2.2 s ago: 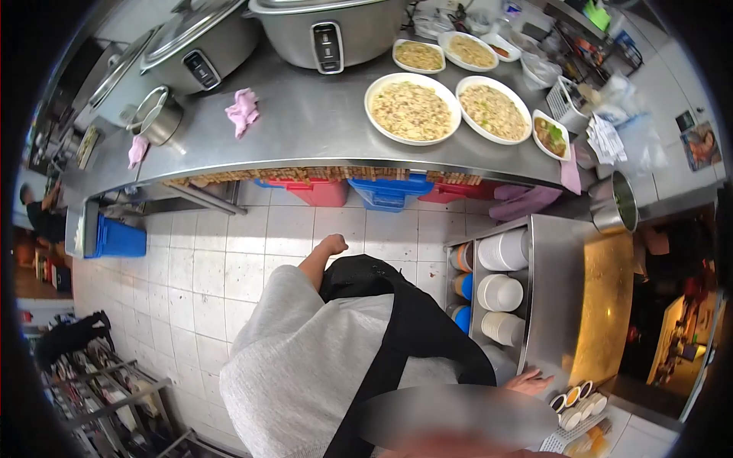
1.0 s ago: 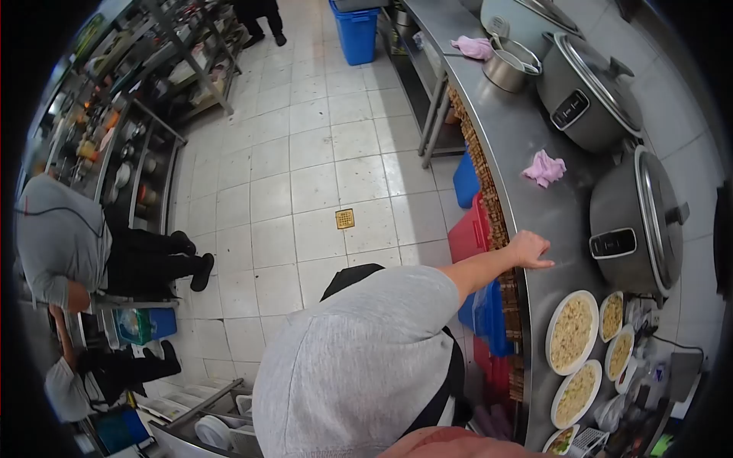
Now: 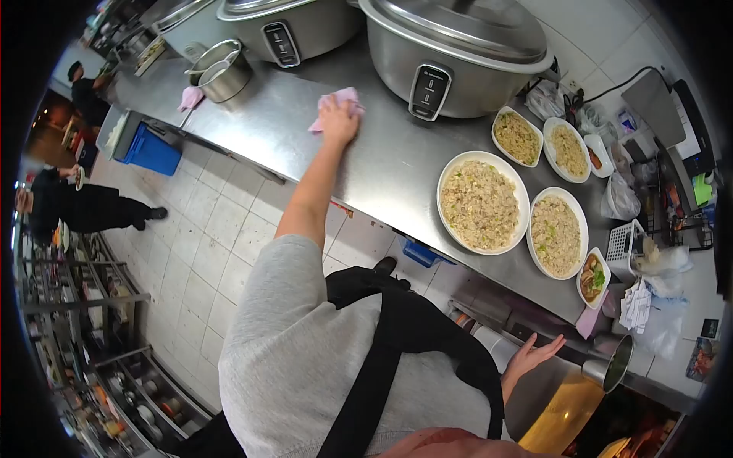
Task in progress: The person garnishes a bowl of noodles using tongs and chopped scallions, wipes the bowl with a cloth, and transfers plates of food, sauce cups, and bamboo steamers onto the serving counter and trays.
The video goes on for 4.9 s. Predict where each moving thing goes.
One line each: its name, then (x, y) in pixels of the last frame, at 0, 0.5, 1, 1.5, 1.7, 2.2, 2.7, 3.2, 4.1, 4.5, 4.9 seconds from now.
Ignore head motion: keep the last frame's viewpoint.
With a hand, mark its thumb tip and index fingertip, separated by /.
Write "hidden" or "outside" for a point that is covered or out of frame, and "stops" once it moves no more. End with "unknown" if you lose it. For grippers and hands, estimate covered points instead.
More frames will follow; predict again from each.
pink cloth: (339, 109) (342, 176) (493, 275) (548, 357) (540, 356) (534, 356) (530, 352) (520, 337) (417, 268) (420, 237) (411, 225)
square white bowl of broccoli: hidden hidden hidden hidden hidden (383, 155) (383, 155) (383, 155) (383, 155) (384, 152) (365, 187)
left hand: (358, 114)/(347, 100) (350, 190)/(358, 175) (486, 288)/(506, 285) (549, 354)/(550, 350) (553, 360)/(553, 357) (548, 351)/(548, 350) (550, 333)/(550, 342) (535, 349)/(537, 340) (379, 233)/(381, 229) (378, 177)/(368, 161) (330, 188)/(341, 168)
right hand: (536, 332)/(561, 332) (537, 326)/(564, 323) (533, 356)/(556, 348) (536, 369)/(558, 367) (532, 368)/(540, 363) (545, 367)/(552, 361) (550, 366)/(541, 349) (538, 356)/(532, 343) (445, 283)/(447, 277) (441, 216)/(443, 215) (423, 190)/(421, 168)

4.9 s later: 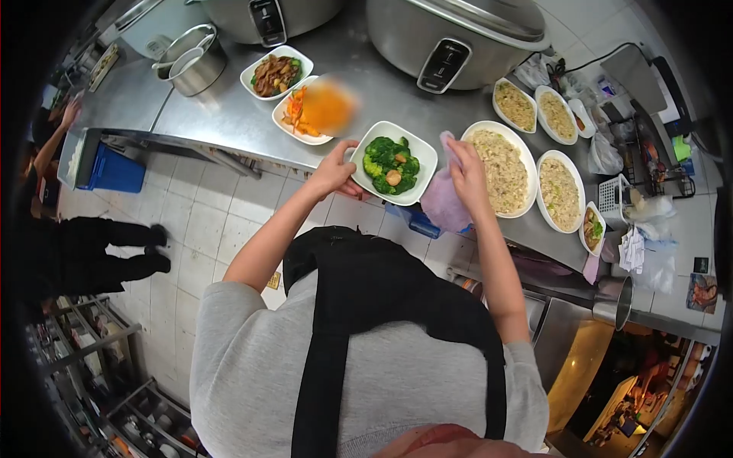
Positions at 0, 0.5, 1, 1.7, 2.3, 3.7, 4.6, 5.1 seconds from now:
pink cloth: (446, 197) (443, 201) (428, 218) (427, 218) (419, 222) (417, 223) (549, 362) (530, 384)
square white bowl of broccoli: (393, 164) (389, 169) (390, 162) (395, 167) (395, 163) (410, 163) (541, 314) (567, 350)
left hand: (353, 168)/(358, 146) (348, 161)/(365, 142) (351, 171)/(357, 148) (362, 168)/(366, 162) (361, 172)/(368, 160) (372, 167)/(378, 155) (512, 300)/(522, 288) (561, 335)/(563, 330)
right hand: (454, 161)/(450, 140) (442, 171)/(425, 168) (434, 196)/(422, 188) (439, 190)/(431, 181) (434, 204)/(422, 190) (435, 206)/(429, 186) (555, 371)/(561, 373) (533, 391)/(537, 393)

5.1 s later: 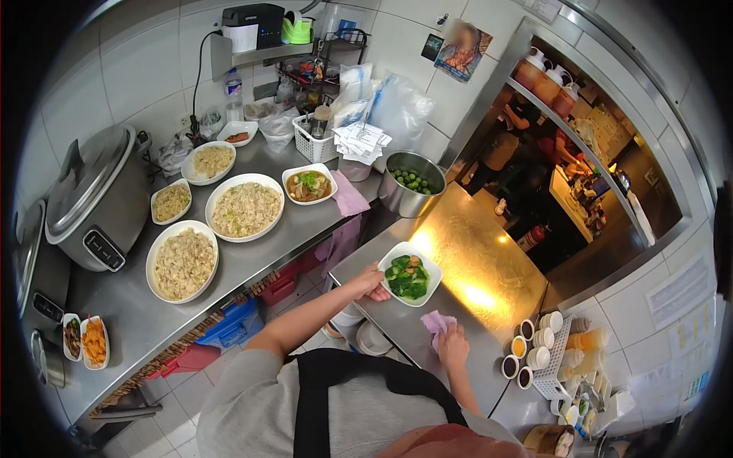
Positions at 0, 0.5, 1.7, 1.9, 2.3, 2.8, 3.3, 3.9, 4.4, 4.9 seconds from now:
pink cloth: (439, 326) (365, 317) (246, 336) (247, 343) (240, 342) (403, 356) (456, 326) (456, 326) (456, 326) (364, 280)
square white bowl of broccoli: (409, 275) (417, 269) (417, 269) (417, 269) (417, 269) (417, 269) (419, 268) (469, 280) (481, 277) (482, 278)
square white bowl of brown stew with scallions: (309, 184) (309, 184) (309, 184) (309, 184) (309, 184) (309, 184) (314, 189) (415, 248) (443, 245) (445, 244)
left hand: (383, 276)/(387, 268) (337, 304)/(329, 283) (236, 352)/(236, 332) (251, 351)/(250, 334) (226, 344)/(228, 331) (299, 217)/(301, 218) (299, 199)/(301, 203) (394, 244)/(399, 245) (422, 246)/(412, 244) (359, 280)/(366, 280)
right hand: (440, 332)/(448, 326) (368, 328)/(372, 320) (246, 334)/(250, 331) (244, 341)/(248, 343) (247, 345)/(252, 335) (407, 318)/(411, 311) (430, 295)/(431, 284) (477, 306)/(476, 296) (486, 312)/(488, 308) (376, 258)/(379, 250)

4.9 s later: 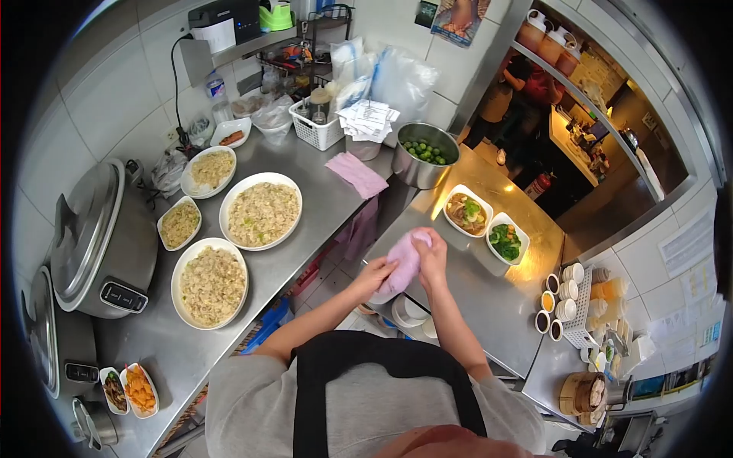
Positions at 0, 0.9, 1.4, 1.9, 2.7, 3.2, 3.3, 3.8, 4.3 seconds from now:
pink cloth: (401, 263) (339, 179) stops
large white plate of fried rice: (261, 211) (262, 211) (311, 240) (484, 303) (500, 302) stops
large white plate of fried rice: (211, 283) (209, 284) (216, 285) (378, 263) (432, 256) stops
left hand: (398, 265)/(403, 263) (234, 314)/(244, 312) (222, 324)/(228, 319) (344, 295)/(351, 293) (400, 286)/(397, 288) (402, 283)/(392, 288) stops
right hand: (413, 241)/(414, 233) (297, 217)/(301, 217) (346, 255)/(343, 247) (488, 341)/(491, 331) (506, 337)/(503, 334) (507, 341)/(507, 339) stops

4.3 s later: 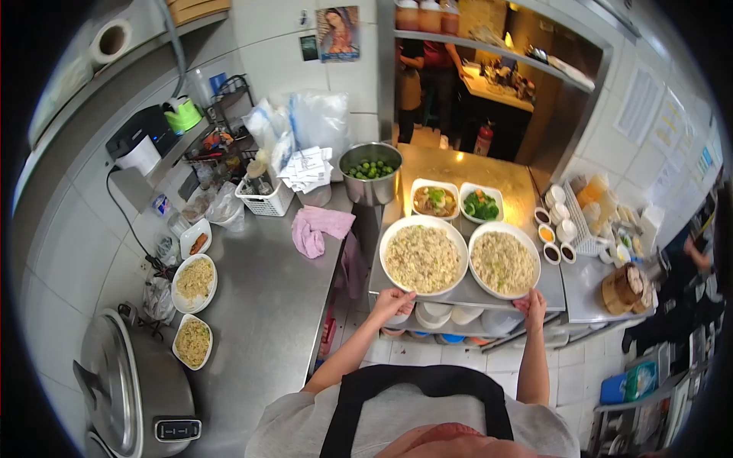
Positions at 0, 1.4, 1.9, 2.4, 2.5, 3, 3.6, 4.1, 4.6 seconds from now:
round white plate: hidden hidden hidden hidden hidden (611, 333) (584, 341) (573, 335) (576, 299)
large bamboo steamer of white dumplings: (645, 298) (645, 298) (645, 298) (645, 298) (645, 298) (645, 298) (645, 298) (633, 290) (653, 278)
left hand: (414, 292)/(407, 303) (570, 321)/(569, 318) (571, 345)/(567, 340) (557, 359)/(550, 351) (554, 361)/(546, 354) (558, 351)/(553, 342) (584, 327)/(582, 328) (560, 329)/(556, 326) (566, 295)/(561, 294)
right hand: (532, 287)/(526, 289) (602, 314)/(600, 312) (597, 297)/(593, 295) (595, 306)/(591, 303) (595, 308)/(591, 306) (598, 336)/(595, 332) (605, 347)/(605, 332) (652, 294)/(651, 293) (666, 280)/(664, 280)

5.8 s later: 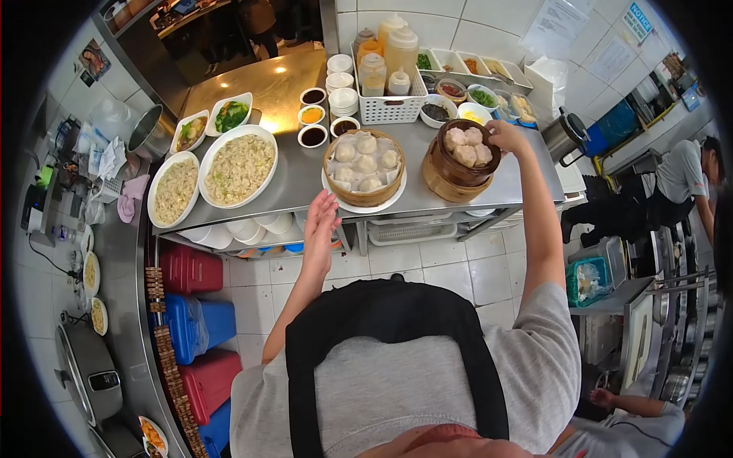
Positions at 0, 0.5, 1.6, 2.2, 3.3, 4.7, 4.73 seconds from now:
small dark bamboo steamer of pink dumplings: (467, 149) (525, 150) (512, 162) stops
left hand: (329, 207)/(326, 191) (304, 224)/(298, 212) (267, 271)/(265, 245) (265, 313)/(259, 310) (271, 325)/(267, 323) (278, 332)/(272, 331) (278, 333)/(272, 332)
right hand: (489, 139)/(485, 132) (542, 153)/(544, 153) (256, 262)/(247, 267) (402, 125)/(400, 115) (410, 136)/(419, 121) (408, 192)/(413, 168) (412, 194)/(417, 170)

